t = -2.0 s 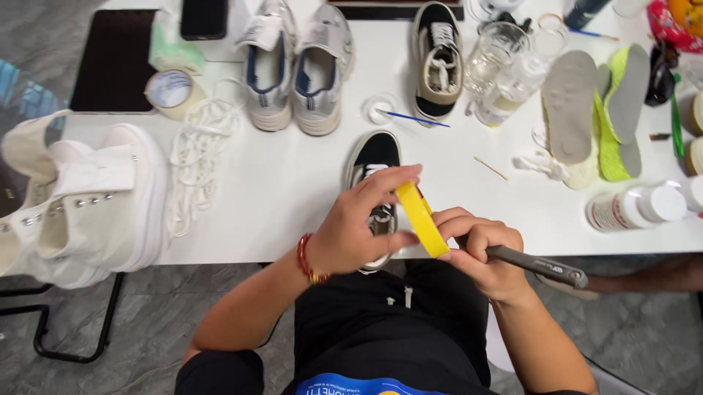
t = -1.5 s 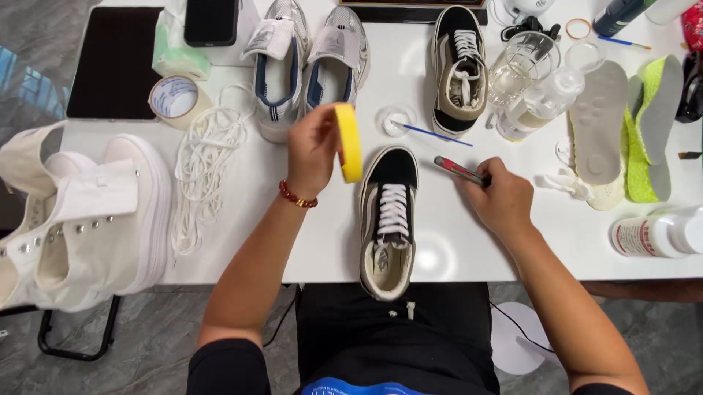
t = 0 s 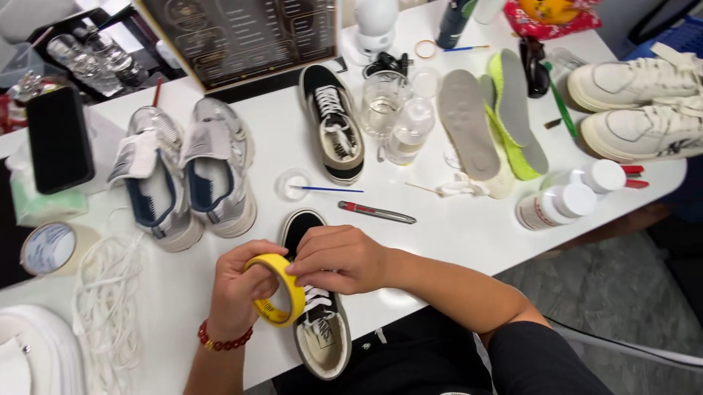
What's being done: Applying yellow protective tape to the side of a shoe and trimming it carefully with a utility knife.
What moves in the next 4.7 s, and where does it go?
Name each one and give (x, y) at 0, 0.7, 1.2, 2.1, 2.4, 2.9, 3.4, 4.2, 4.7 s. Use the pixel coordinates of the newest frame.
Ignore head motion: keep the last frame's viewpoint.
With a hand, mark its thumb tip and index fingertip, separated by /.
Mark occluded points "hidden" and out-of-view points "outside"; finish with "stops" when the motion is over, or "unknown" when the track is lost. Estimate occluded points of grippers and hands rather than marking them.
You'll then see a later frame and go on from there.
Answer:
yellow tape roll: (275, 290) (279, 286) (267, 268) (262, 233) (263, 231) (262, 232) (264, 233) (263, 231) (301, 236)
left hand: (269, 267)/(282, 254) (269, 264)/(282, 252) (253, 268)/(251, 248) (291, 261)/(280, 242) (295, 262)/(283, 245) (292, 260)/(282, 242) (292, 259)/(283, 242) (295, 257)/(287, 243) (322, 266)/(318, 251)
right hand: (301, 286)/(291, 271) (304, 277)/(298, 266) (299, 273)/(289, 244) (301, 241)/(295, 231) (303, 243)/(301, 229) (328, 210)/(324, 191) (321, 217)/(323, 197) (306, 237)/(305, 228) (334, 253)/(336, 243)

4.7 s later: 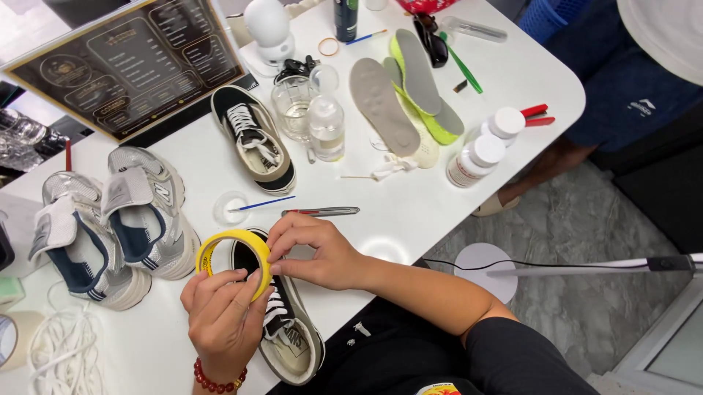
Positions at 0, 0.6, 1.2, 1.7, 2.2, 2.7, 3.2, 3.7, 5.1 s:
yellow tape roll: (233, 266) (243, 275) (229, 270) (153, 345) (163, 347) (165, 342) (179, 350) (170, 358) (170, 358)
cream sneaker with black NY logo: hidden hidden hidden hidden outside outside (402, 148) (243, 326) (230, 378)
left hand: (269, 288)/(259, 275) (282, 299)/(273, 284) (263, 298)/(253, 280) (189, 349)/(170, 336) (201, 350)/(179, 336) (199, 343)/(177, 330) (207, 341)/(183, 328) (251, 342)/(267, 278) (238, 333)/(227, 273)
right hand: (275, 272)/(274, 262) (289, 285)/(288, 276) (349, 226)/(355, 218) outside outside (605, 29)/outside (368, 207)/(491, 209) (314, 312)/(347, 353) (311, 357)/(308, 305)

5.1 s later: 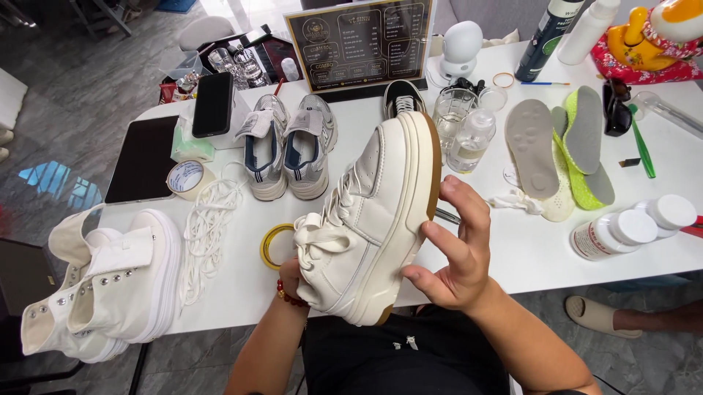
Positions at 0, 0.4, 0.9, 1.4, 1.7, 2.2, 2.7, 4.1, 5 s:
yellow tape roll: (281, 246) (281, 246) (281, 246) (281, 246) (281, 246) (281, 246) (281, 246) (278, 240) (325, 235)
cream sneaker with black NY logo: (371, 219) (377, 227) (394, 212) (420, 223) (457, 216) (525, 241) outside (665, 157) hidden
left hand: (328, 261)/(340, 216) (334, 262)/(338, 207) (363, 267)/(338, 197) (396, 282)/(354, 224) (415, 271)/(408, 203) (431, 292)/(433, 219) (356, 247)/(349, 204) (308, 249)/(295, 224) (334, 269)/(317, 249)
right hand: (401, 273)/(425, 223) (401, 274)/(428, 241) (444, 273)/(458, 215) (477, 256)/(461, 188) (495, 225)/(452, 196) (620, 244)/(553, 195) outside (671, 241)/(664, 242) (358, 261)/(355, 227)

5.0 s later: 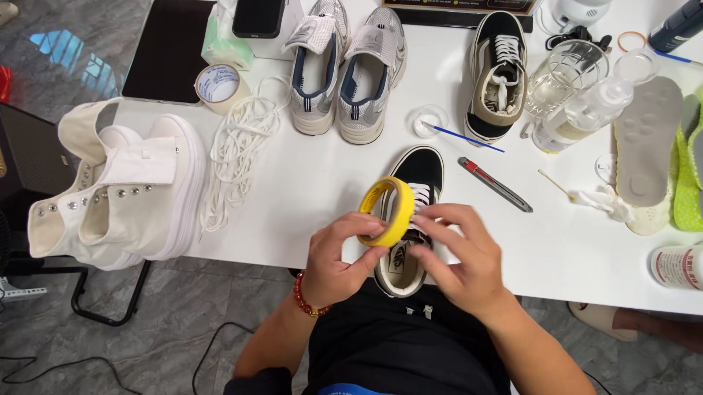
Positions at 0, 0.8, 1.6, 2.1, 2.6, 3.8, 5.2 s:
yellow tape roll: (386, 212) (359, 197) (378, 187) (398, 187) (426, 196) (420, 222) (417, 219)
black and olive sneaker with white laces: (410, 219) (455, 240) (441, 280) (418, 300) stops
left hand: (383, 248)/(373, 225) (367, 223)/(366, 204) (382, 211)/(378, 192) (397, 211)/(395, 189) (420, 235)/(422, 219) (427, 253)/(426, 259) (430, 257)/(432, 257)
right hand: (415, 247)/(425, 212) (481, 269)/(496, 226) (470, 306)/(482, 270) (450, 332)/(451, 294) (446, 241)/(456, 224) (445, 259)/(456, 248) (444, 245)/(457, 244)

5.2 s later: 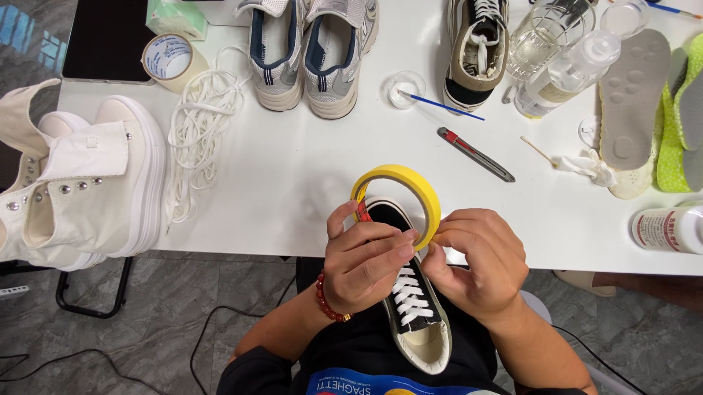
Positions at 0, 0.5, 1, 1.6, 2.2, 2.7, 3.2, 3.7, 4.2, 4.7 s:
yellow tape roll: (395, 207) (396, 210) (387, 201) (354, 221) (326, 316) (336, 309) (333, 318) (342, 285) (354, 277) (369, 275)
black and olive sneaker with white laces: (409, 294) (409, 294) (409, 294) (409, 294) (409, 294) (409, 294) (409, 294) (409, 294) (409, 294) (409, 274)
left hand: (410, 246)/(411, 248) (413, 251)/(414, 255) (400, 234)/(399, 224) (382, 251)/(392, 229) (350, 301)/(355, 292) (356, 275)/(352, 277) (354, 289)/(335, 292) (357, 242)/(352, 253) (357, 228)/(356, 238) (362, 236)/(358, 192)
right hand: (425, 234)/(438, 233) (428, 228)/(442, 234) (429, 236)/(448, 238) (395, 253)/(413, 248) (384, 286)/(381, 271) (387, 251)/(382, 234) (377, 249)/(374, 238) (374, 203)/(373, 192) (369, 188)/(367, 178) (374, 196)/(371, 184)

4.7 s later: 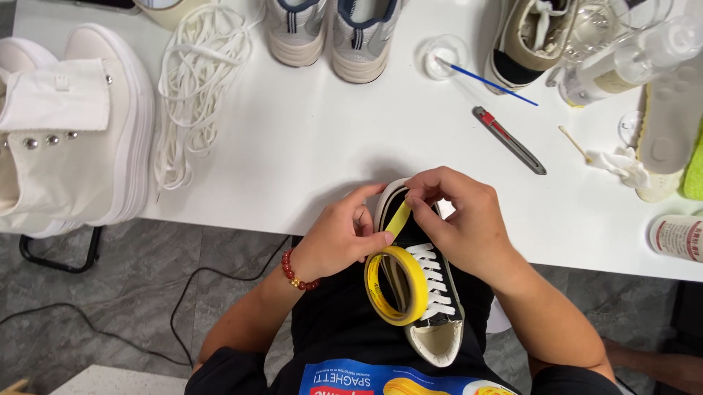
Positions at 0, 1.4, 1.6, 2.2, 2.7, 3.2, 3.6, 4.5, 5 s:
yellow tape roll: (395, 285) (431, 349) (442, 343) (458, 365) (483, 334) (490, 332) (495, 331) (502, 332) (509, 335)
black and olive sneaker with white laces: (425, 274) (440, 266) (440, 267) (440, 257) (432, 259) (427, 260) (428, 261) (425, 266) (425, 268)
left hand: (390, 240)/(387, 186) (441, 282)/(472, 216) (445, 290)/(472, 234) (447, 288)/(471, 230) (467, 301)/(472, 237) (468, 295)/(465, 240) (471, 296)/(463, 245) (472, 302)/(458, 251) (468, 308)/(464, 259)
right hand: (412, 200)/(410, 186) (510, 362)/(499, 343) (502, 377)/(500, 365) (478, 297)/(484, 284) (482, 281)/(497, 258) (482, 287)/(499, 246) (482, 285)/(505, 246) (479, 289)/(499, 247) (489, 295)/(507, 255)

